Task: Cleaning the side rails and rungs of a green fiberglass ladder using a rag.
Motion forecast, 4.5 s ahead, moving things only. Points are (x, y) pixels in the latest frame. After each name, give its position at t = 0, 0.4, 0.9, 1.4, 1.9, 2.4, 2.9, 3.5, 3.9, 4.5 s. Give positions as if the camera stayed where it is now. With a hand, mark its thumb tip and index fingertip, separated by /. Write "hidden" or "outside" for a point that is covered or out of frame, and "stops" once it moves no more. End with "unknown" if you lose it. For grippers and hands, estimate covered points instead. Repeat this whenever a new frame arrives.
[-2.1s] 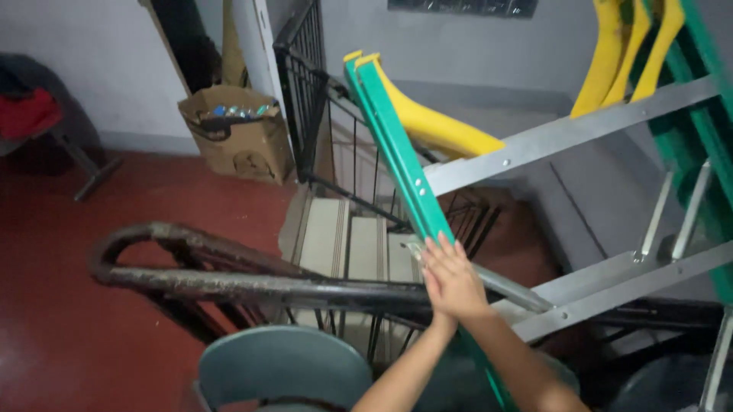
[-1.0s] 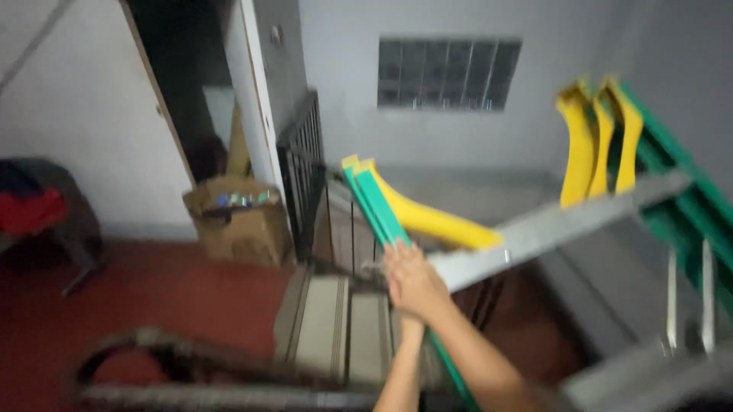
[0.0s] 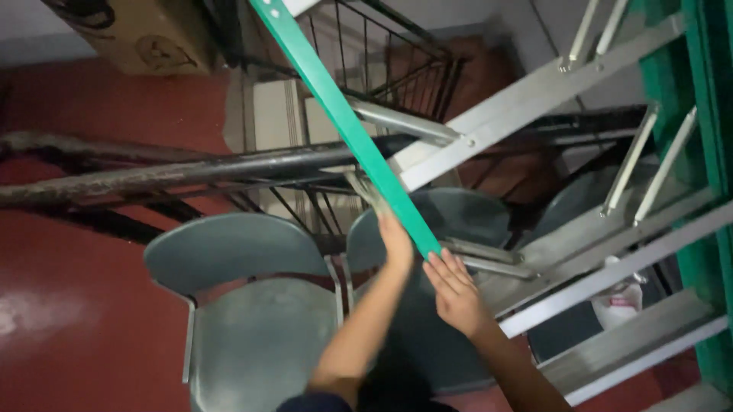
grey-green printed rag: (366, 190) (392, 229) (422, 268) (362, 193) (429, 269) (443, 263) (430, 249) (478, 303) (485, 311) (486, 332)
left hand: (389, 208)/(399, 201) (404, 237)/(421, 228) (437, 274)/(420, 261) (378, 207)/(366, 194) (440, 279)/(449, 277) (423, 234)/(423, 224) (430, 216)/(420, 217) (434, 221)/(427, 220) (472, 284)/(485, 254) (476, 312)/(477, 305)
right hand: (443, 284)/(427, 263) (462, 310)/(445, 287) (458, 327)/(467, 295) (457, 327)/(462, 295) (460, 301)/(460, 279) (470, 259)/(468, 242) (418, 265)/(437, 242) (482, 309)/(494, 292) (515, 298)/(482, 289) (517, 307)/(475, 308)

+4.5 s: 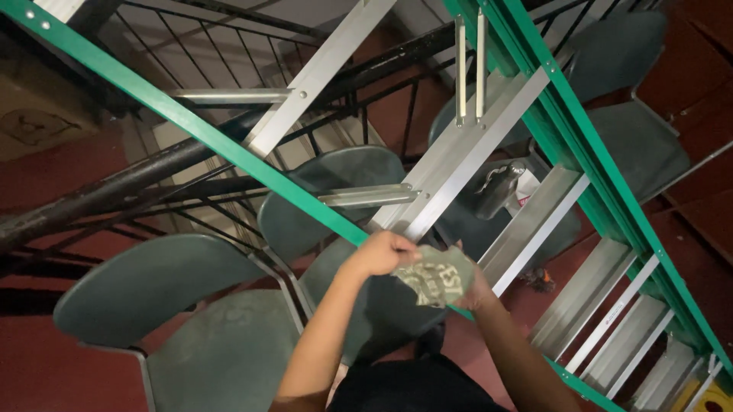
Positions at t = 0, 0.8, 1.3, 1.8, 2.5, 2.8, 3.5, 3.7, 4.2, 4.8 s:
grey-green printed rag: (435, 276) (392, 225) (407, 217) (454, 174) (510, 98) (472, 132) (468, 136) (452, 152) (381, 252) (377, 264)
left hand: (418, 261)/(418, 255) (362, 220)/(365, 201) (378, 225)/(377, 209) (446, 242)/(437, 207) (430, 236)/(431, 205) (461, 182)/(458, 159) (463, 193)/(453, 164) (451, 195)/(438, 166) (347, 240)/(347, 222) (364, 251)/(369, 237)
right hand: (458, 242)/(424, 257) (390, 230)/(413, 209) (387, 238)/(410, 219) (441, 185)/(468, 166) (498, 106)/(527, 89) (464, 143)/(483, 124) (461, 147)/(483, 125) (444, 175)/(466, 151) (371, 284)/(375, 257) (384, 277)/(373, 267)

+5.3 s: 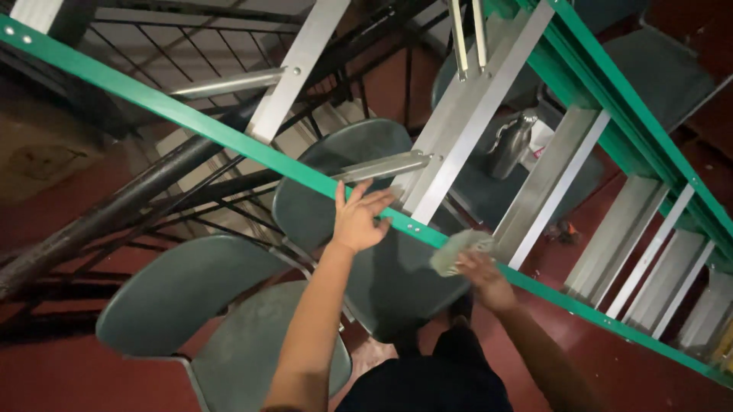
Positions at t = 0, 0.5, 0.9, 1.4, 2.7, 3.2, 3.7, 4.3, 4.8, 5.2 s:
grey-green printed rag: (460, 252) (435, 222) (495, 274) (444, 259) (459, 258) (456, 244) (432, 216) (442, 205) (509, 270) (525, 256)
green fiberglass stepladder: (504, 149) (504, 149) (504, 149) (504, 149) (484, 150) (491, 146) stops
left hand: (387, 222)/(391, 198) (413, 238)/(415, 207) (440, 281)/(445, 244) (420, 251)/(376, 238) (401, 193)/(354, 188) (409, 170)/(354, 169) (422, 165)/(402, 139) (425, 175)/(402, 142) (461, 221)/(456, 187) (489, 238)/(496, 215)
right hand: (471, 275)/(457, 266) (420, 254)/(406, 238) (507, 301)/(487, 284) (450, 269)/(443, 248) (445, 267)/(458, 258) (448, 254)/(461, 240) (439, 234)/(433, 213) (414, 205)/(418, 176) (505, 281)/(510, 259) (494, 245)/(506, 225)

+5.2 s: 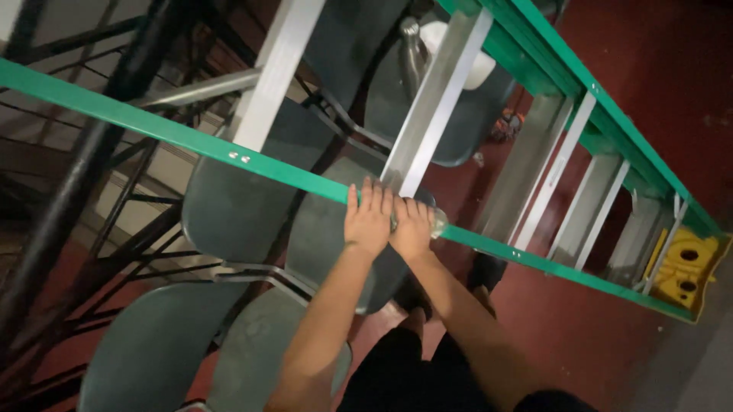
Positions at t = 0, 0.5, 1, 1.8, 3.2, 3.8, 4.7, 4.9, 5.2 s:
grey-green printed rag: (427, 220) (493, 247) (459, 237) (321, 187) (334, 210) (251, 154) (280, 63) (281, 63) (270, 94)
left hand: (389, 213)/(386, 187) (412, 240)/(393, 204) (419, 249)/(417, 220) (284, 177)/(244, 169) (309, 208)/(277, 186) (232, 167)/(214, 154) (286, 72)/(276, 49) (283, 76)/(275, 53) (277, 112)/(271, 88)
right hand: (395, 218)/(398, 195) (480, 257)/(486, 234) (448, 259)/(439, 231) (320, 219)/(307, 200) (341, 244)/(327, 240) (251, 197)/(236, 160) (278, 111)/(268, 70) (275, 111)/(266, 71) (264, 138)/(250, 102)

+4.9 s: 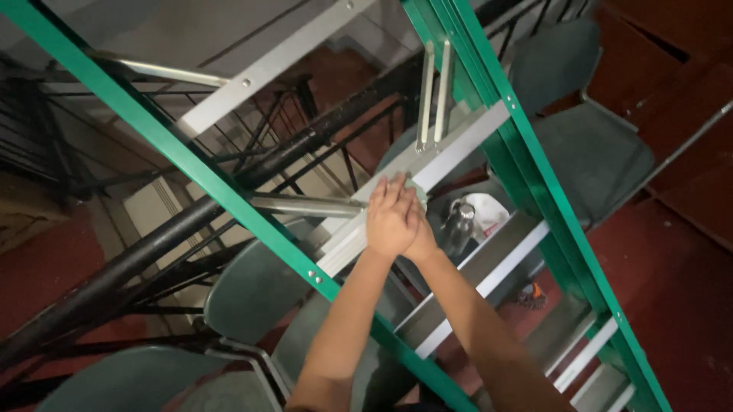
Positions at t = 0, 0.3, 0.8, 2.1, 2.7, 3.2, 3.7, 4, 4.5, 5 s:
grey-green printed rag: (410, 195) (392, 217) (372, 280) (396, 302) (341, 261) (444, 352) (452, 327) (474, 304) (528, 279) (547, 280)
left hand: (413, 210)/(413, 190) (395, 238)/(396, 215) (387, 315)/(388, 291) (412, 325)/(384, 308) (344, 287)/(315, 270) (451, 379)/(426, 358) (502, 369)/(475, 333) (519, 346)/(504, 312) (547, 297)/(540, 275) (568, 313)/(571, 274)
right hand: (382, 224)/(390, 191) (367, 248)/(369, 214) (367, 320)/(361, 292) (392, 337)/(382, 317) (331, 297)/(316, 274) (435, 384)/(425, 360) (458, 351)/(451, 326) (492, 335)/(483, 317) (526, 306)/(527, 290) (547, 312)/(540, 293)

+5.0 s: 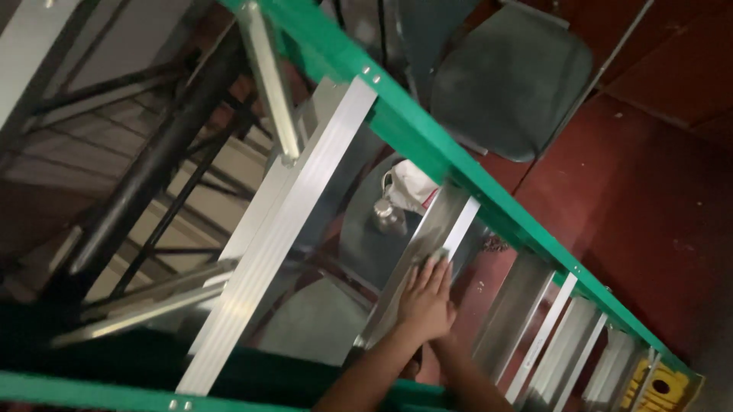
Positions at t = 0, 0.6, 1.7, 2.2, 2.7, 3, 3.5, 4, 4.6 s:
grey-green printed rag: (435, 263) (422, 264) (385, 327) (407, 364) (408, 363) (392, 380) (478, 403) (487, 407) (498, 377)
left hand: (450, 306)/(446, 262) (438, 308)/(438, 265) (422, 364)/(396, 328) (415, 394)/(399, 357) (424, 405)/(415, 366) outside/(383, 377) outside/(468, 409) outside/(457, 399) outside
right hand: (446, 293)/(441, 269) (409, 327)/(422, 297) (389, 355)/(386, 326) (374, 378)/(370, 356) (382, 378)/(383, 354) (362, 401)/(359, 370) outside/(482, 404) outside/(493, 403) (485, 390)/(506, 376)

